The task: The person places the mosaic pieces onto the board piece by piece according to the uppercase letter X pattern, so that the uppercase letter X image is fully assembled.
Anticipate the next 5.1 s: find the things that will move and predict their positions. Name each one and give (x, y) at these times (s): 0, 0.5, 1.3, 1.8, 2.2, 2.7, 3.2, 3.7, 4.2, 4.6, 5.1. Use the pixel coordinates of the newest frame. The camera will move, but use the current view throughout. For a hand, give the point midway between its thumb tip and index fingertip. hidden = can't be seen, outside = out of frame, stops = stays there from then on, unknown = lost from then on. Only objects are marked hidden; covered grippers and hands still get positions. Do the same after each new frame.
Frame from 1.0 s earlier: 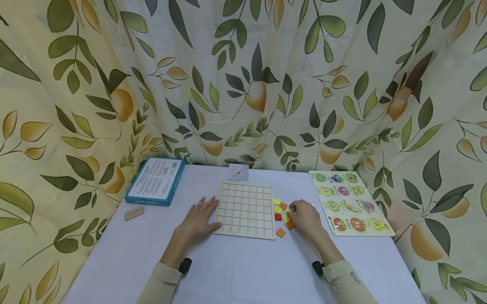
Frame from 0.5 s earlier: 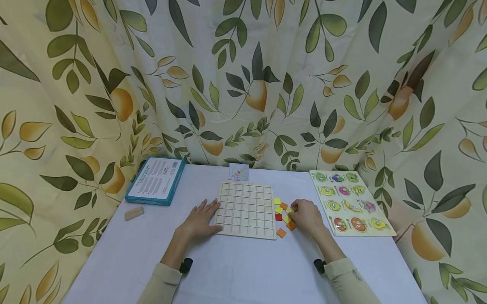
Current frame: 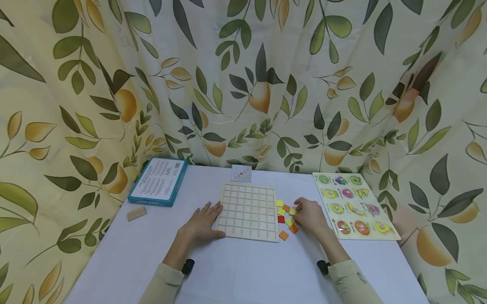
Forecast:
yellow square mosaic tile: (292, 212) (286, 204) (269, 198) (257, 194) (249, 194) (239, 192) (234, 192) stops
right hand: (303, 210) (296, 201) (281, 194) (269, 191) (260, 189) (249, 189) (244, 189) (244, 190) (255, 189) (274, 192) (288, 199)

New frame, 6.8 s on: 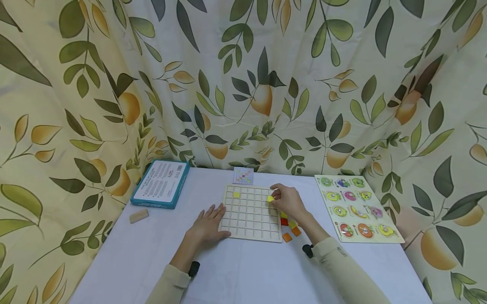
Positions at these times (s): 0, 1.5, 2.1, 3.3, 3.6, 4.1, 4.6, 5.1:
yellow square mosaic tile: (271, 198) (244, 202) stops
right hand: (281, 195) (252, 199) (253, 199) (286, 209) (292, 218) (293, 219) (293, 217) (291, 211)

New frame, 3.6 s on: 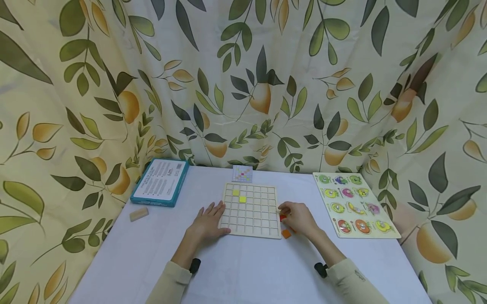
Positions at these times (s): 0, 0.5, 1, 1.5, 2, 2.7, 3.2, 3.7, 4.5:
red square mosaic tile: (282, 219) (283, 219) (284, 218) (282, 212) (273, 208) (261, 205) (254, 205) (250, 205) (250, 207)
right hand: (291, 215) (292, 216) (292, 214) (290, 208) (281, 204) (269, 201) (262, 201) (258, 202) (262, 202)

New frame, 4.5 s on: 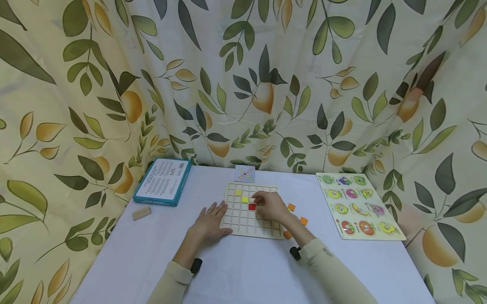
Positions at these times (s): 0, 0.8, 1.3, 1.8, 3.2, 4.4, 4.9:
yellow square mosaic tile: hidden hidden (294, 222) (294, 222) (284, 215) (264, 214) (260, 214)
right hand: (264, 202) (291, 207) (299, 217) (301, 220) (292, 210) (272, 209) (267, 209)

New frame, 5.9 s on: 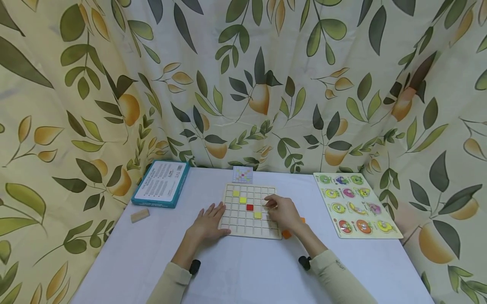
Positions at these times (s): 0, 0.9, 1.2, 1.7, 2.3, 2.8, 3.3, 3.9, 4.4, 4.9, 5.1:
yellow square mosaic tile: hidden (284, 210) (284, 211) (284, 211) (275, 218) (269, 222) stops
right hand: (276, 205) (294, 208) (295, 208) (294, 207) (285, 213) (279, 218) (276, 218) (281, 218) (302, 217) (311, 220) (311, 220)

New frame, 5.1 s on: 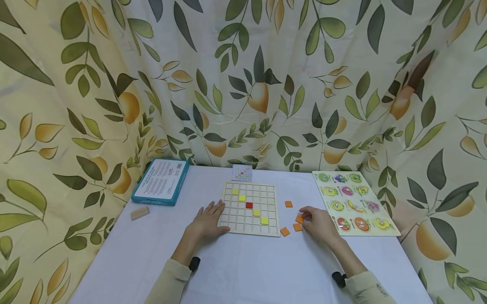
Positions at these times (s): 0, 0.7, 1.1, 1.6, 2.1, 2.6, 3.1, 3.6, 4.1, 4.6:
orange square mosaic tile: (300, 220) (299, 217) (296, 213) (287, 205) (283, 202) (274, 198) (268, 195) (265, 195) stops
right hand: (310, 217) (309, 214) (306, 209) (297, 201) (293, 198) (285, 194) (279, 191) (276, 192) stops

